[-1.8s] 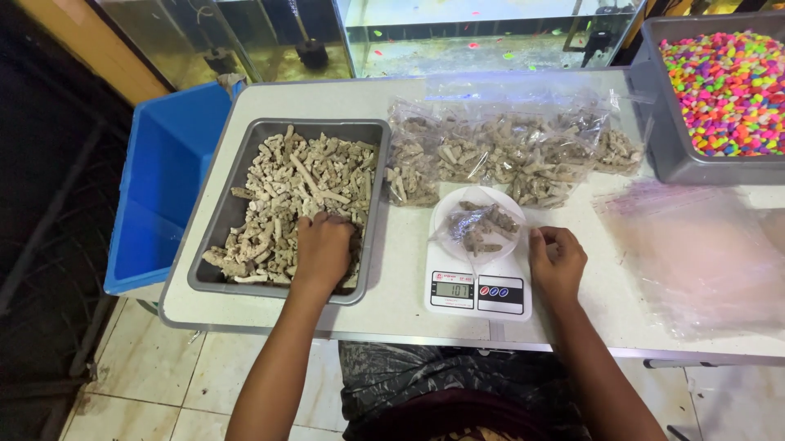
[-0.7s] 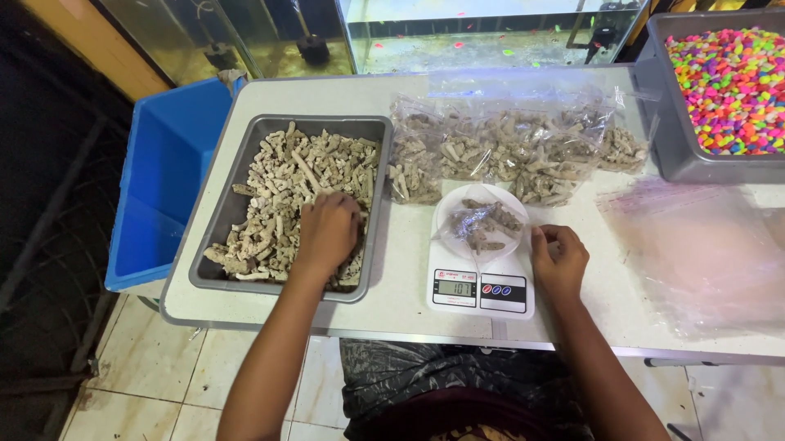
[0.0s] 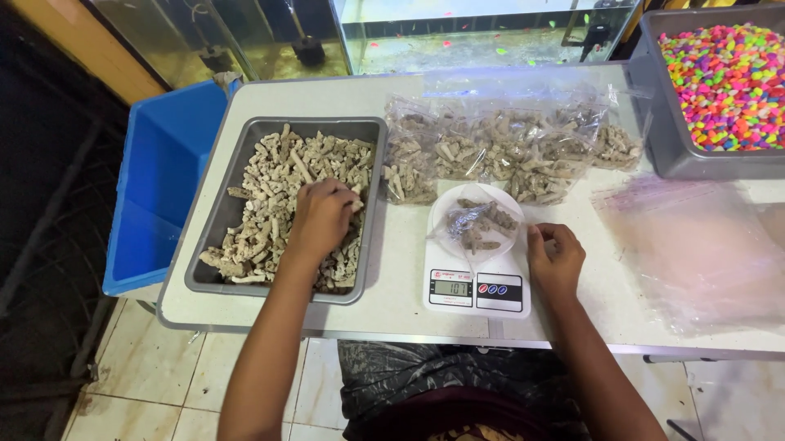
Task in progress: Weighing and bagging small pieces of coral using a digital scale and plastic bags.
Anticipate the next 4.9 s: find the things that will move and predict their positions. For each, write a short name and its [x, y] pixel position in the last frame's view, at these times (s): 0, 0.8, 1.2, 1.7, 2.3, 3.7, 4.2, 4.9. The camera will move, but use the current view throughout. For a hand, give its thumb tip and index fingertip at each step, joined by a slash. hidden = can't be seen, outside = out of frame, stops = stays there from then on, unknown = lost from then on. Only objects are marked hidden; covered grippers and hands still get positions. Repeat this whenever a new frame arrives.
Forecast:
small beige coral pieces: [356, 205] [443, 259] [490, 231] hidden hidden hidden hidden hidden
left hand: [351, 210]/[356, 204] [450, 264]/[451, 255] [494, 244]/[491, 217] [456, 258]/[462, 243] [339, 265]/[329, 258] [359, 187]/[360, 155] [367, 177]/[367, 154] [364, 174]/[367, 162]

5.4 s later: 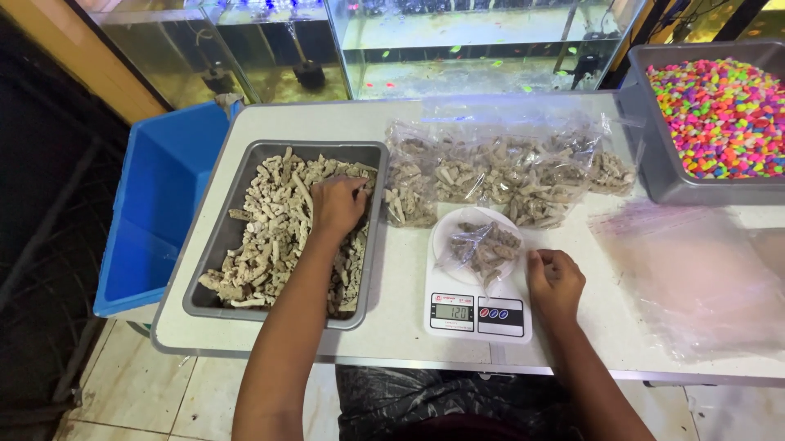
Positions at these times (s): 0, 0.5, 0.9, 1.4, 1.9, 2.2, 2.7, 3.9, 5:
handful of beige coral sticks: [364, 189] [361, 186] [390, 234] [461, 276] [478, 255] hidden hidden hidden hidden
left hand: [361, 193]/[366, 182] [356, 186]/[353, 175] [382, 245]/[379, 240] [463, 289]/[464, 281] [482, 258]/[484, 258] [479, 278]/[488, 256] [447, 293]/[454, 271] [460, 279]/[461, 272] [461, 286]/[456, 272]

